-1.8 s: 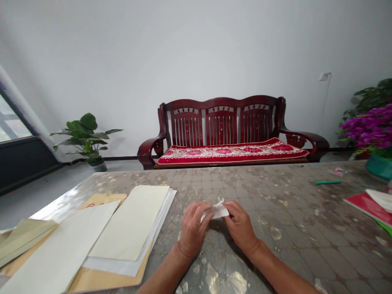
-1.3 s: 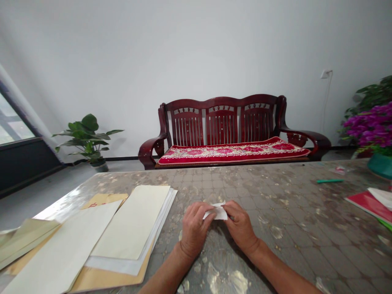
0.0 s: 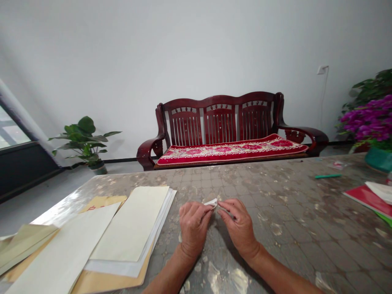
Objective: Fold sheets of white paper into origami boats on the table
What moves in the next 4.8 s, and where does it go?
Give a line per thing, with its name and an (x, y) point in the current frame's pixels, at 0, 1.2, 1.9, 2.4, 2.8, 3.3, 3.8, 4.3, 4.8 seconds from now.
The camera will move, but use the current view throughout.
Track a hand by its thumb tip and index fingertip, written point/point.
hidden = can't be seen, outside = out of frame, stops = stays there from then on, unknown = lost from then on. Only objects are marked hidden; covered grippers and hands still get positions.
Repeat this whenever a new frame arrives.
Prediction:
folded white paper: (213, 204) (215, 207) (219, 206) (221, 237) (219, 240) (220, 242) (224, 244) (223, 246) (216, 246)
left hand: (211, 209)/(212, 211) (213, 211)/(213, 211) (215, 208)/(217, 210) (218, 204)/(216, 210) (216, 206)/(215, 214) (215, 206)/(215, 215) (214, 204)/(214, 217) (215, 207)/(214, 217) (210, 208)/(207, 218)
right hand: (221, 209)/(217, 204) (220, 210)/(216, 212) (219, 206)/(220, 201) (218, 206)/(219, 208) (218, 205)/(218, 206) (219, 206)/(219, 209) (219, 213)/(214, 209) (218, 208)/(218, 213) (218, 213)/(217, 212)

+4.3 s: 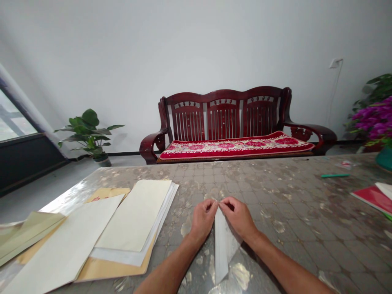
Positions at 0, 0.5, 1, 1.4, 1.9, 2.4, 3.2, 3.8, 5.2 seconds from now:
folded white paper: (224, 241) (217, 240) (218, 231) (214, 219) (220, 221) (217, 217) (219, 203) (214, 200) (220, 202)
left hand: (217, 202)/(216, 212) (212, 203)/(209, 213) (207, 199)/(205, 209) (204, 196)/(207, 201) (214, 206)/(220, 194) (215, 203)/(220, 196) (217, 206)/(219, 195) (213, 204)/(217, 200) (217, 203)/(221, 197)
right hand: (220, 204)/(220, 209) (221, 208)/(219, 207) (225, 207)/(220, 198) (215, 228)/(213, 198) (221, 213)/(218, 192) (223, 204)/(218, 194) (214, 214)/(214, 191) (217, 208)/(212, 193) (227, 205)/(220, 191)

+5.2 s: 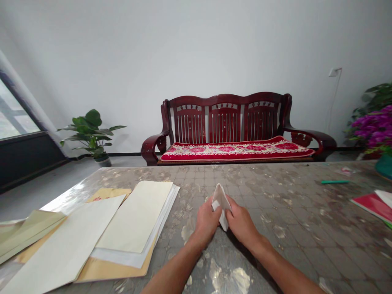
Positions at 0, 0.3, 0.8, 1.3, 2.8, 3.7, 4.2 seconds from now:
folded white paper: (220, 205) (221, 209) (221, 211) (222, 216) (221, 219) (225, 220) (225, 220)
left hand: (218, 206)/(222, 201) (215, 207)/(222, 203) (214, 210)/(219, 203) (211, 210)/(217, 205) (212, 223)/(216, 219) (218, 220)/(224, 208) (219, 221)/(222, 205)
right hand: (228, 208)/(221, 194) (229, 210)/(221, 194) (228, 209)/(222, 202) (230, 210)/(220, 202) (235, 219)/(229, 225) (232, 213)/(227, 209) (236, 212)/(232, 201)

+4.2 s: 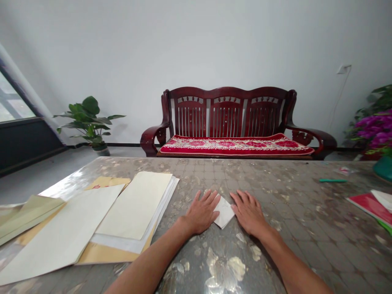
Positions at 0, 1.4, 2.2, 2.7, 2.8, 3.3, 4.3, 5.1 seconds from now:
left hand: (217, 213)/(221, 199) (223, 219)/(223, 201) (217, 215)/(219, 200) (213, 217)/(217, 210) (213, 215)/(216, 211) (208, 206)/(209, 209) (207, 199)/(205, 203) (207, 199)/(204, 200)
right hand: (234, 205)/(231, 195) (228, 212)/(226, 196) (229, 218)/(221, 207) (231, 211)/(223, 207) (232, 210)/(223, 207) (232, 206)/(228, 207) (229, 199)/(231, 204) (229, 199)/(230, 201)

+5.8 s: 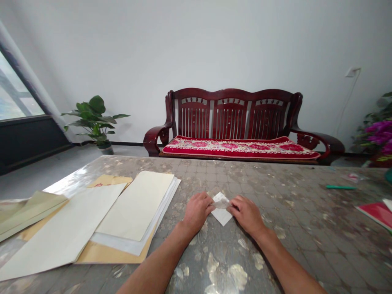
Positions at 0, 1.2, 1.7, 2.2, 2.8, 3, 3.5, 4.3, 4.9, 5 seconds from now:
left hand: (214, 206)/(213, 208) (211, 204)/(212, 204) (212, 207)/(215, 206) (206, 203)/(206, 206) (204, 199)/(203, 203) (204, 199)/(203, 202) (204, 201)/(207, 196) (218, 217)/(222, 204) (221, 220)/(222, 204) (220, 220)/(221, 204)
right hand: (229, 206)/(231, 210) (231, 204)/(230, 208) (229, 205)/(226, 208) (229, 200)/(229, 204) (228, 198)/(231, 204) (228, 198)/(230, 203) (231, 201)/(228, 199) (237, 201)/(232, 197) (232, 202)/(230, 190) (235, 203)/(232, 191)

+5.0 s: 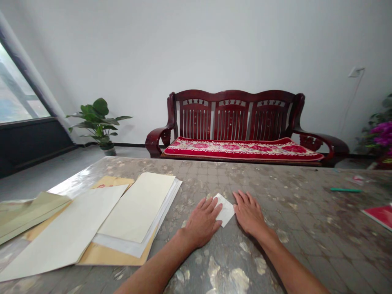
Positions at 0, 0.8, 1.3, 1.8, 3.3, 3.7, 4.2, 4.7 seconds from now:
folded white paper: (225, 210) (221, 211) (222, 192) (225, 201) stops
left hand: (221, 223)/(223, 207) (218, 209)/(226, 198) (217, 194)/(212, 195) (217, 200)/(218, 192) (213, 199)/(210, 203) stops
right hand: (237, 205)/(234, 193) (236, 205)/(232, 194) (240, 195)/(236, 187) (236, 200)/(232, 203) (235, 202)/(235, 207) (235, 203)/(234, 204) (236, 205)/(229, 200) (236, 206)/(227, 202)

